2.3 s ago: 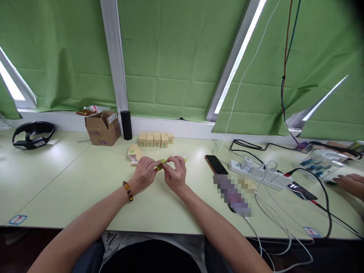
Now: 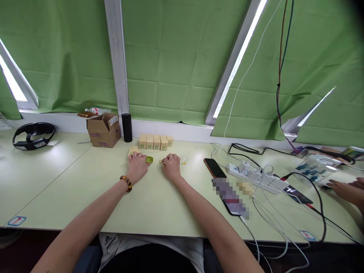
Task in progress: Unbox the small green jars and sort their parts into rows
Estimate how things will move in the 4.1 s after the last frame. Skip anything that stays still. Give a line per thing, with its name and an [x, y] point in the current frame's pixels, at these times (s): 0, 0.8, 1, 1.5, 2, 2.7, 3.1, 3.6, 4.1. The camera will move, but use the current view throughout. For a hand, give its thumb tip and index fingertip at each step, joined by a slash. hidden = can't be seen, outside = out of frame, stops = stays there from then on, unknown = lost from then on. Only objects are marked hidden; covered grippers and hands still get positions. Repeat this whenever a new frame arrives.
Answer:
left hand: [148, 163]/[148, 162] [147, 163]/[145, 161] [146, 161]/[145, 157] [140, 163]/[139, 156] [139, 162]/[139, 159] [141, 162]/[142, 156] [152, 177]/[156, 176] [151, 176]/[154, 177] [151, 173]/[154, 173]
right hand: [165, 164]/[162, 162] [163, 171]/[160, 171] [163, 171]/[160, 171] [162, 170]/[160, 168] [161, 169]/[159, 163] [162, 170]/[159, 164] [171, 148]/[168, 144] [173, 145]/[171, 136] [173, 144]/[173, 138]

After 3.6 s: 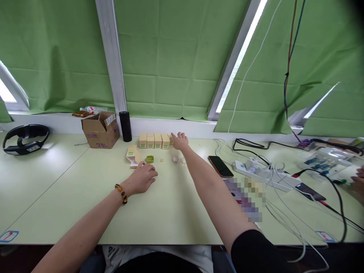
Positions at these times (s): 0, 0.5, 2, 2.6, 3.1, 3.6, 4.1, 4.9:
small yellow carton: [172, 140] [172, 143] [162, 175] [160, 177] [161, 169] [161, 170] [166, 170] [166, 168]
left hand: [154, 179]/[157, 179] [153, 176]/[157, 175] [148, 178]/[156, 163] [159, 188]/[157, 166] [155, 175]/[157, 167] [155, 177]/[160, 174] [159, 178]/[165, 170] [159, 178]/[166, 164]
right hand: [174, 144]/[172, 134] [175, 142]/[174, 136] [174, 175]/[170, 167] [176, 177]/[174, 168] [171, 172]/[171, 165] [167, 182]/[169, 168] [170, 180]/[170, 164] [182, 170]/[171, 165]

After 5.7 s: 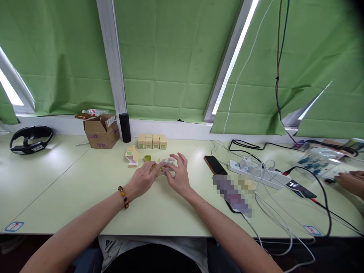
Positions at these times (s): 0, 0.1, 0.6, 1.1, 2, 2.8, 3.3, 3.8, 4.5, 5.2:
small yellow carton: [161, 166] [160, 168] [154, 164] [148, 155] [154, 153] [162, 155] [161, 158] [159, 158] [159, 156] [162, 156]
green jar cap with white insert: hidden hidden [164, 164] [167, 164] [163, 175] stops
clear jar body: hidden hidden [167, 163] [169, 166] [162, 181] stops
left hand: [155, 174]/[163, 162] [155, 174]/[166, 165] [151, 169]/[158, 159] [146, 162]/[147, 149] [147, 156]/[148, 153] [159, 165]/[156, 152] [159, 166]/[156, 154] [157, 169]/[155, 156] [155, 173]/[154, 154] [159, 166]/[158, 152]
right hand: [166, 169]/[163, 169] [165, 170]/[163, 169] [168, 163]/[169, 166] [170, 161]/[172, 164] [165, 162]/[161, 159] [165, 158]/[163, 158] [163, 160]/[163, 159] [162, 161]/[162, 158] [160, 163]/[161, 158] [165, 158]/[164, 157]

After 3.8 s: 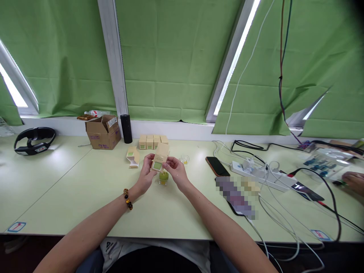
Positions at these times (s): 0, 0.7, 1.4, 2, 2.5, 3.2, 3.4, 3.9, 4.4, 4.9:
small yellow carton: [160, 159] [160, 157] [163, 157] [160, 158] [163, 156] [163, 159] [164, 159] [166, 160] [167, 160] [165, 165]
right hand: [163, 162]/[164, 159] [161, 164]/[162, 158] [166, 159]/[165, 158] [162, 164]/[164, 158] [168, 158]/[166, 158] [168, 158]/[163, 158] [168, 157]/[163, 157] [169, 157]/[166, 156] [169, 156]/[167, 157] [172, 163]/[172, 163]

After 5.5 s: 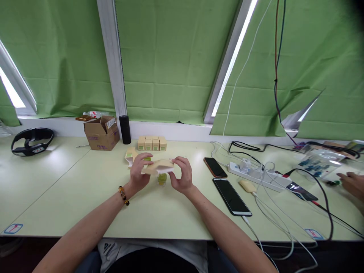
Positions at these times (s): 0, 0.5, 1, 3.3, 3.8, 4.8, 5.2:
small yellow carton: [159, 166] [133, 162] [118, 160] [121, 159] stops
green jar cap with white insert: [162, 178] [162, 178] [162, 178] [157, 169] [162, 167] [164, 166] [159, 171]
clear jar body: [162, 183] [162, 183] [162, 183] [159, 172] [162, 171] [164, 170] [161, 174]
right hand: [170, 170]/[170, 161] [171, 165]/[169, 161] [170, 167]/[166, 164] [160, 180]/[161, 165] [165, 172]/[164, 163] [164, 172]/[168, 162] [159, 178]/[163, 168]

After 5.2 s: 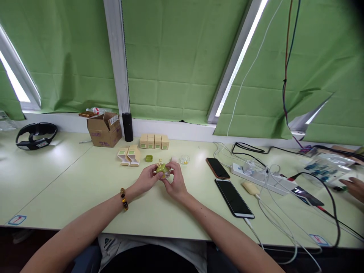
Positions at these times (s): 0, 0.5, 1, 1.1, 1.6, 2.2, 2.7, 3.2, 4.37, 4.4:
green jar cap with white insert: [162, 169] [161, 169] [150, 160] [147, 158] [150, 162] stops
clear jar body: [164, 173] [163, 172] [165, 170] [167, 169] [166, 174] [177, 159] [200, 155] [193, 160] hidden hidden
left hand: [164, 172]/[166, 169] [158, 165]/[162, 163] [147, 157]/[151, 157] [145, 155]/[148, 156] [148, 157]/[152, 159] stops
right hand: [161, 177]/[165, 166] [162, 176]/[168, 163] [163, 173]/[171, 162] [166, 171]/[174, 160] [171, 177]/[170, 174] [183, 158]/[177, 162] [196, 157]/[201, 151] [194, 165]/[192, 155] [184, 160]/[185, 151] [181, 161]/[181, 152]

